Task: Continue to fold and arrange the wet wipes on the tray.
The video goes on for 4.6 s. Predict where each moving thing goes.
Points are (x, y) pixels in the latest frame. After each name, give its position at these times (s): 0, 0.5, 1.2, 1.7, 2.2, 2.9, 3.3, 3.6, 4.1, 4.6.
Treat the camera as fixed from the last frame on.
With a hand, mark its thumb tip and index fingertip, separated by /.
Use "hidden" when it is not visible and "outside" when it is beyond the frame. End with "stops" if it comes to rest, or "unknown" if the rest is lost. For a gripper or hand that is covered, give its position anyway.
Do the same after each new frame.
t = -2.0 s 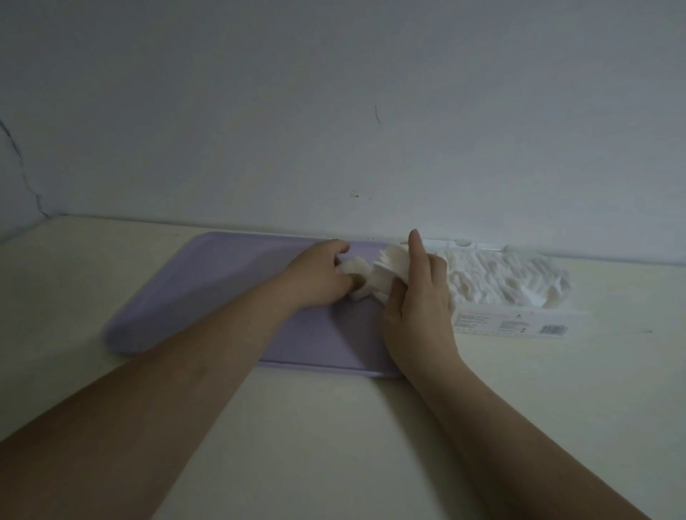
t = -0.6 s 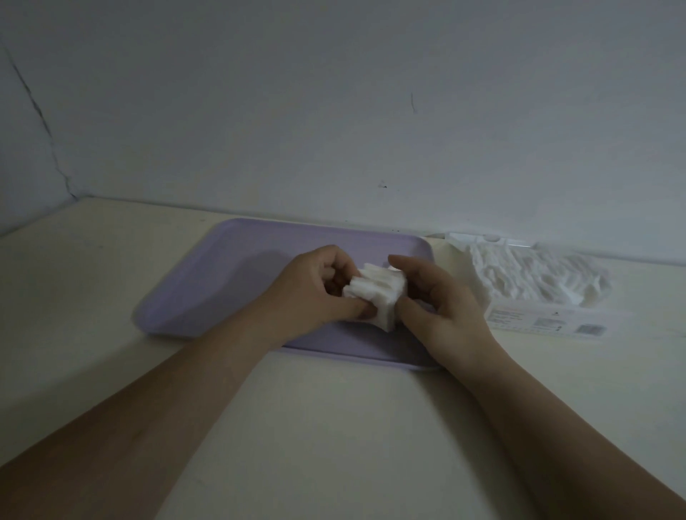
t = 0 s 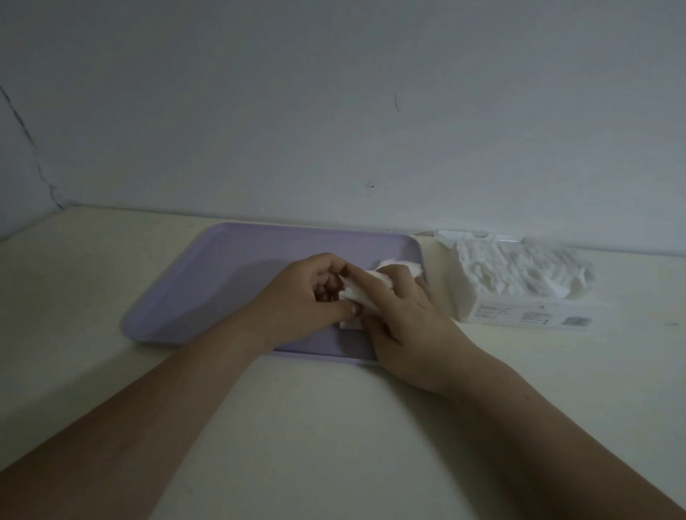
thick stack of white wipes: (370, 287) (433, 238) (393, 272) (392, 275) (386, 268) (385, 269) (391, 265) (386, 266) (378, 272) (391, 280)
small bunch of white wipes: hidden hidden (336, 297) (332, 296) (355, 299) (343, 317) (343, 317) (343, 317) (343, 317) (355, 328)
left hand: (352, 309)/(356, 282) (387, 307)/(397, 259) (335, 294)/(331, 260) (331, 299)/(333, 280) (350, 308)/(349, 269) (334, 250)/(338, 252) (358, 277)/(361, 267) (356, 270)/(355, 266) (366, 281)/(349, 268) (352, 328)/(349, 295)
right hand: (372, 315)/(350, 264) (434, 260)/(468, 213) (394, 282)/(415, 243) (391, 285)/(411, 246) (387, 286)/(393, 249) (382, 282)/(392, 250) (380, 283)/(398, 244) (387, 288)/(390, 250) (365, 284)/(382, 252) (391, 286)/(395, 253)

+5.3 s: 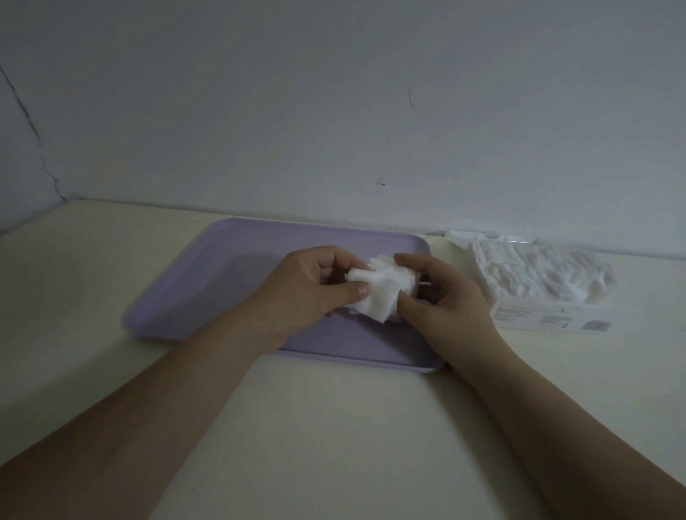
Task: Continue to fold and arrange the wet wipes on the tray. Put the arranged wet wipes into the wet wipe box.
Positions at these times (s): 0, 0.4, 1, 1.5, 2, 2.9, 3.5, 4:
thick stack of white wipes: (397, 279) (394, 281) (393, 283) (392, 281) (395, 279) (382, 293) (412, 249) (680, 232)
small bunch of white wipes: (374, 293) (375, 299) (368, 290) (348, 260) (372, 286) hidden hidden hidden
left hand: (363, 290)/(364, 276) (365, 293)/(368, 281) (356, 265)/(363, 258) (333, 242)/(342, 239) (356, 267)/(358, 263) (374, 323)/(368, 281) (404, 280)/(412, 254) (594, 248)/(589, 233)
right hand: (395, 297)/(396, 262) (393, 293)/(394, 257) (379, 312)/(385, 260) (389, 296)/(397, 258) (387, 299)/(393, 265) (392, 324)/(381, 256) (420, 277)/(427, 212) outside/(672, 248)

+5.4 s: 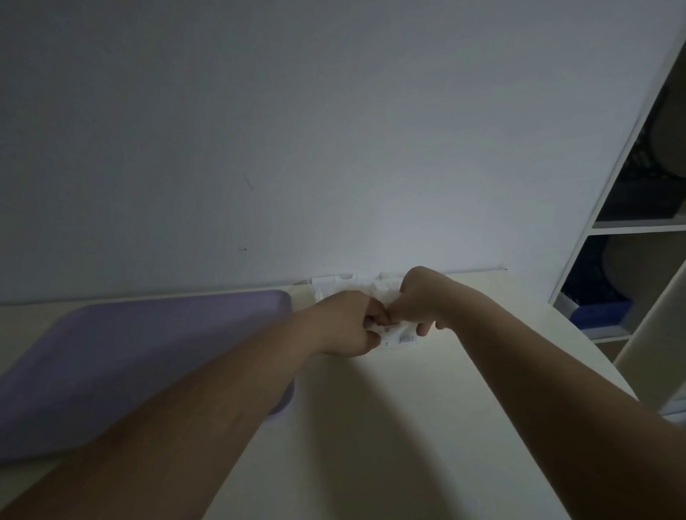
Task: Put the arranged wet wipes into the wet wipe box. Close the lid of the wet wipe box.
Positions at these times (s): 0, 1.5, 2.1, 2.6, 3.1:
clear wet wipe box with hinged lid: (370, 306) (364, 318) (358, 339) (359, 339) (365, 328)
left hand: (377, 333)/(391, 319) (324, 291)/(313, 287) (299, 326)/(317, 295) (335, 350)/(336, 325) (359, 347)/(363, 314)
right hand: (385, 319)/(404, 314) (399, 292)/(404, 272) (435, 296)/(403, 304) (409, 320)/(394, 319) (410, 317)/(395, 331)

